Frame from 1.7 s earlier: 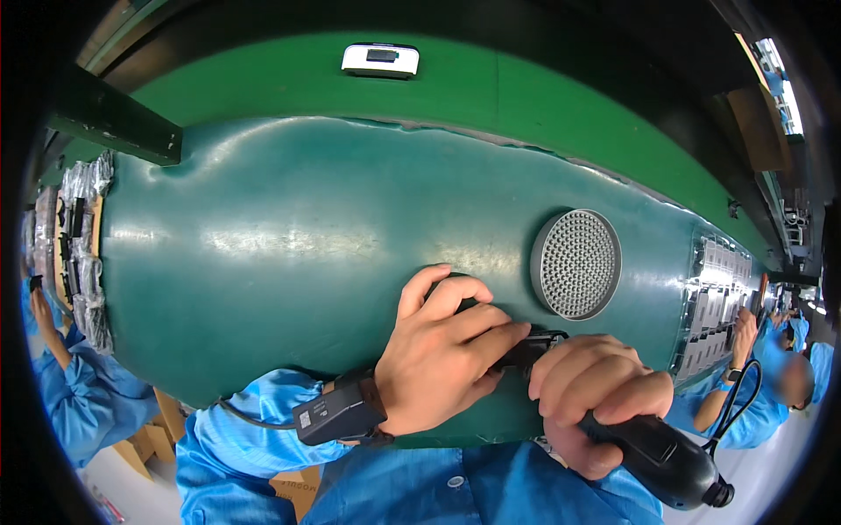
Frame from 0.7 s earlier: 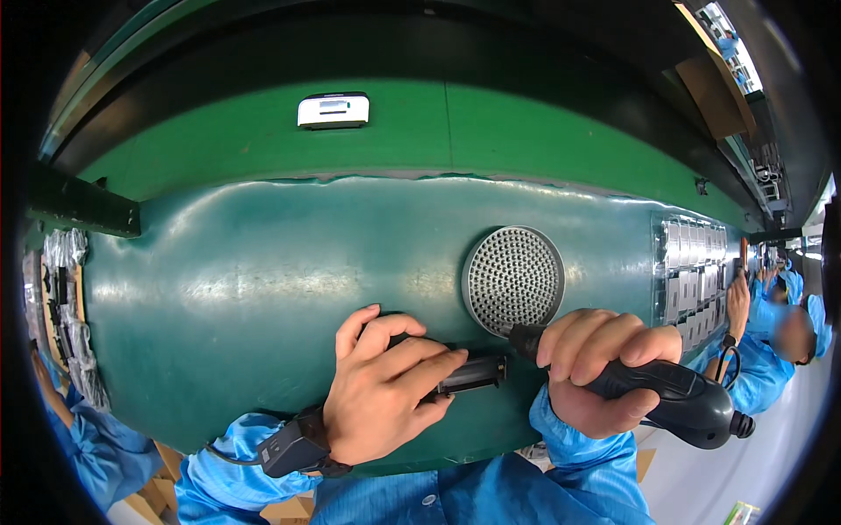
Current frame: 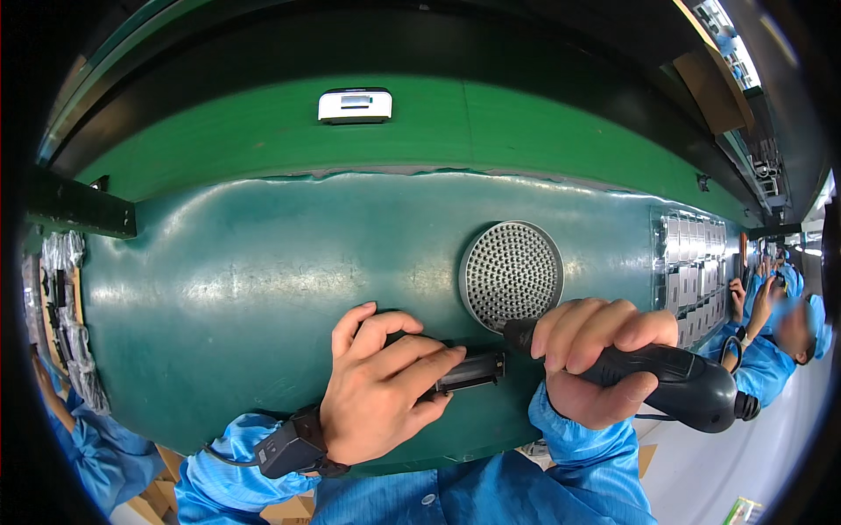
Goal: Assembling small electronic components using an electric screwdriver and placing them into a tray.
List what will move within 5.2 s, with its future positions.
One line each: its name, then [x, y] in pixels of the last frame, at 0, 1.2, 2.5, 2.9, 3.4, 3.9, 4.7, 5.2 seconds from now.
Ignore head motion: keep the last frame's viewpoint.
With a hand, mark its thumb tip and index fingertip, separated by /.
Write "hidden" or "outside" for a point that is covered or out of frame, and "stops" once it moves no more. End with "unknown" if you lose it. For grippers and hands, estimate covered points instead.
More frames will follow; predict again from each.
black electric screwdriver: [637, 371] [589, 431] [675, 373] [680, 284] [673, 279] [673, 272] [644, 320] [632, 317]
black and silver device housing: [453, 369] [459, 372] [456, 384] [485, 389] [345, 159] [337, 99] stops
black and silver device housing: [100, 184] [100, 184] [100, 184] [100, 184] [100, 184] [126, 179] [417, 371] [435, 370]
left hand: [437, 398]/[453, 359] [445, 401]/[469, 358] [442, 399]/[462, 358] [435, 403]/[451, 341] [285, 186]/[269, 137] [167, 159]/[163, 150] [399, 340]/[413, 308] [439, 394]/[453, 358]
right hand: [646, 407]/[630, 332] [620, 474]/[591, 412] [734, 392]/[712, 354] [714, 269]/[696, 249] [687, 251]/[676, 241] [712, 268]/[681, 240] [683, 372]/[632, 276] [683, 369]/[630, 277]

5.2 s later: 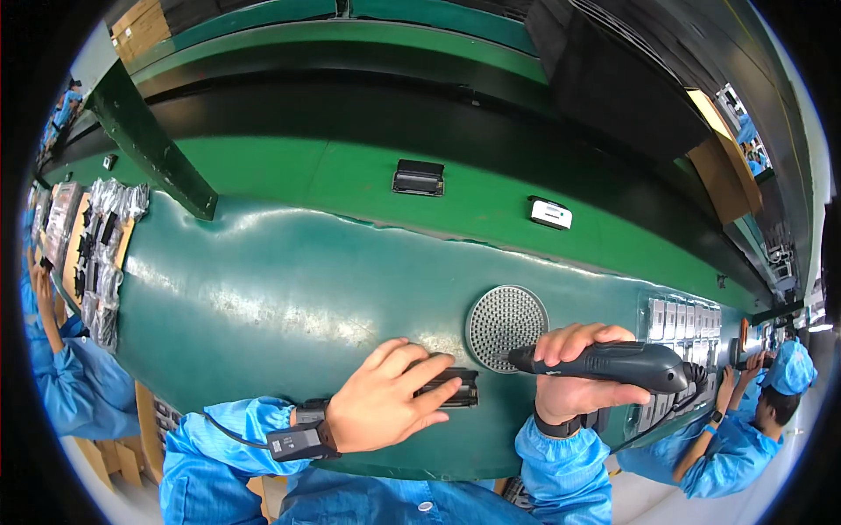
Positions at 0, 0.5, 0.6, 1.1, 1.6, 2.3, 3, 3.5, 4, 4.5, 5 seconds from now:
black electric screwdriver: [602, 364] [599, 357] [594, 367] [593, 442] [562, 451] [555, 449] [591, 385] [585, 387] [592, 401] [557, 435] [544, 433]
left hand: [435, 417]/[453, 387] [437, 412]/[453, 398] [437, 413]/[457, 398] [437, 416]/[459, 398] [441, 413]/[457, 397] [440, 408]/[456, 393] [430, 416]/[447, 367] stops
right hand: [647, 408]/[603, 332] [650, 401]/[602, 329] [643, 418]/[594, 335] [628, 495]/[606, 423] [592, 524]/[569, 440] [574, 507]/[549, 427] [640, 447]/[604, 350] [618, 456]/[586, 353] [636, 464]/[613, 380] [583, 509]/[563, 418] [533, 457]/[531, 416]

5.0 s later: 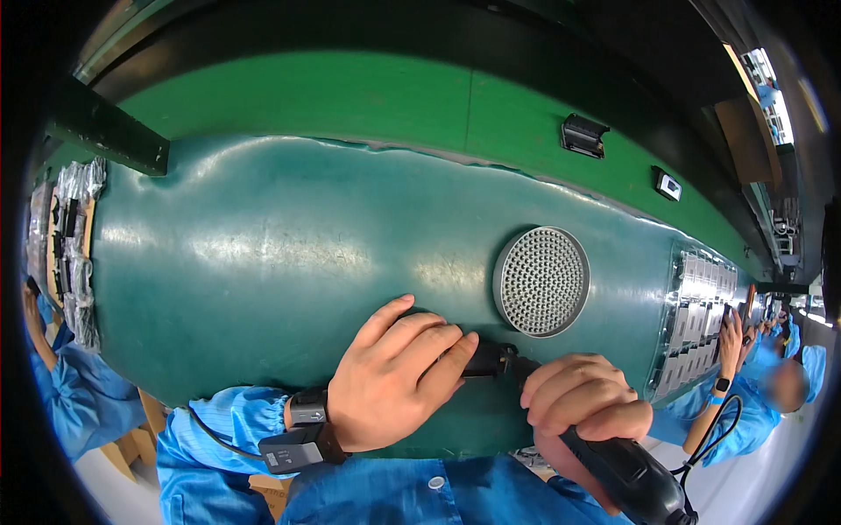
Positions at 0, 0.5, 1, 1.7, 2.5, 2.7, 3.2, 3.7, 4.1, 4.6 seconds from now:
black electric screwdriver: [605, 449] [651, 410] [645, 384] [606, 453] [583, 446] [580, 443] [596, 443] [657, 381] [651, 384] [612, 444]
black and silver device housing: [469, 360] [469, 362] [469, 356] [485, 363] stops
right hand: [589, 477]/[592, 426] [682, 480]/[683, 387] [676, 457]/[662, 350] [629, 524]/[631, 440] [599, 523]/[593, 428] outside/[578, 427] [619, 518]/[607, 420] [691, 457]/[681, 346] [668, 465]/[656, 341] [648, 509]/[625, 425]

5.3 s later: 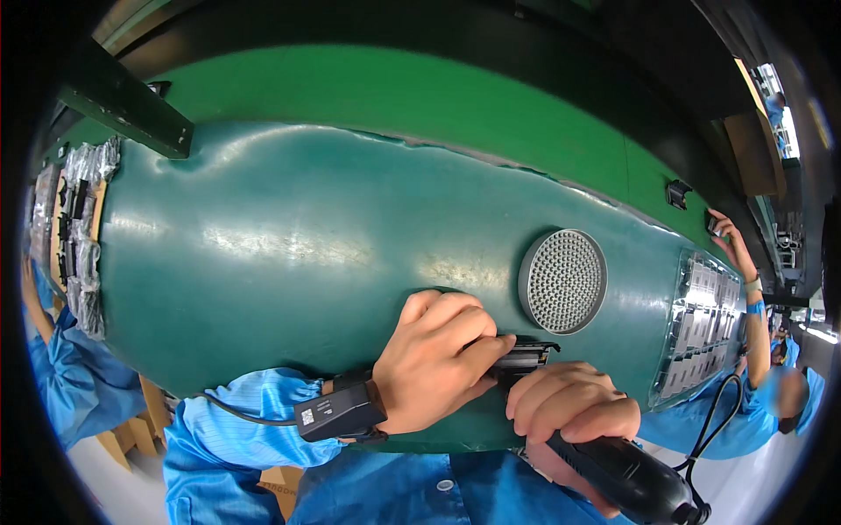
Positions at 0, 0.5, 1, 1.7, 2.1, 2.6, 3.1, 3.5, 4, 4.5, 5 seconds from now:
black electric screwdriver: [602, 457] [694, 348] [692, 305] [686, 302] [685, 295] [682, 288] [681, 295] [692, 296] [632, 473] [594, 470] [612, 455]
black and silver device housing: [513, 356] [511, 357] [510, 385] [404, 84] [450, 55] stops
black and silver device housing: [158, 89] [158, 89] [158, 89] [158, 89] [158, 89] [197, 78] [261, 29] [544, 404] [528, 426] [520, 441] [524, 429]
left hand: [479, 384]/[510, 343] [478, 377]/[504, 340] [450, 360]/[471, 369] [368, 94]/[368, 62] [304, 46]/[296, 15] [245, 54]/[230, 55] [268, 64]/[280, 37] [467, 341]/[508, 363] [460, 375]/[512, 403] [488, 415]/[517, 428] [471, 423]/[518, 416]
right hand: [585, 501]/[572, 429] [726, 418]/[732, 326] [720, 350]/[694, 264] [705, 338]/[683, 261] [708, 326]/[684, 260] [709, 320]/[685, 262] [706, 320]/[682, 260] [716, 328]/[688, 255] [556, 502]/[650, 443] [504, 467]/[570, 418] [510, 454]/[564, 396]

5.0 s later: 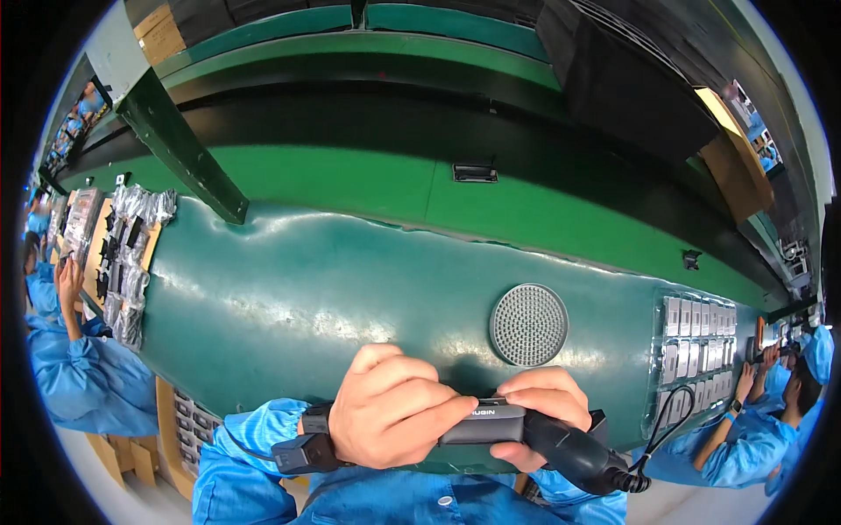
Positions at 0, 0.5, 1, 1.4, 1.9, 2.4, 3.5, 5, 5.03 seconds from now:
black electric screwdriver: [568, 449] [630, 360] [620, 371] [622, 369] [617, 364] [624, 376] [560, 422] [610, 373] [610, 371]
black and silver device housing: [481, 421] [452, 382] [465, 382] [471, 386] stops
left hand: [439, 419]/[468, 402] [441, 384]/[450, 373] stops
right hand: [476, 452]/[511, 394] [685, 414]/[648, 325] [664, 432]/[619, 337] [676, 428]/[629, 342] [669, 422]/[623, 335] [685, 433]/[648, 347] [555, 460]/[540, 410] [652, 439]/[616, 341] [652, 436]/[615, 339]

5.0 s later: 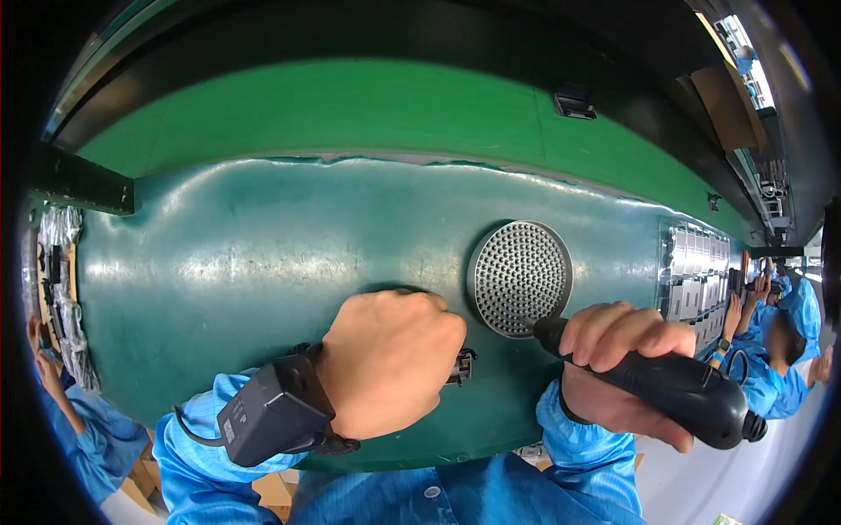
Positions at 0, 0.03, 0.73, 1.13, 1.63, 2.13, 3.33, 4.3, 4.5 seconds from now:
black electric screwdriver: [647, 374] [647, 371] [589, 461] [577, 458] [613, 445] [646, 378] [541, 488] [500, 513] [559, 452]
black and silver device housing: [460, 365] [459, 365] [467, 367] [467, 365] [458, 366] [456, 366] [437, 378] [441, 378] [426, 375]
left hand: [411, 366]/[418, 352] [410, 365]/[418, 351] [413, 370]/[423, 352] [414, 371]/[421, 353] [407, 365]/[416, 353] [413, 362]/[416, 353] [415, 415]/[431, 364] [414, 406]/[433, 364] [411, 408]/[432, 362]
right hand: [685, 461]/[660, 332] [687, 458]/[659, 329] outside/[596, 465] [564, 514]/[567, 444] [619, 524]/[614, 424] [685, 458]/[662, 340] outside/[563, 475] outside/[477, 480] outside/[540, 431]

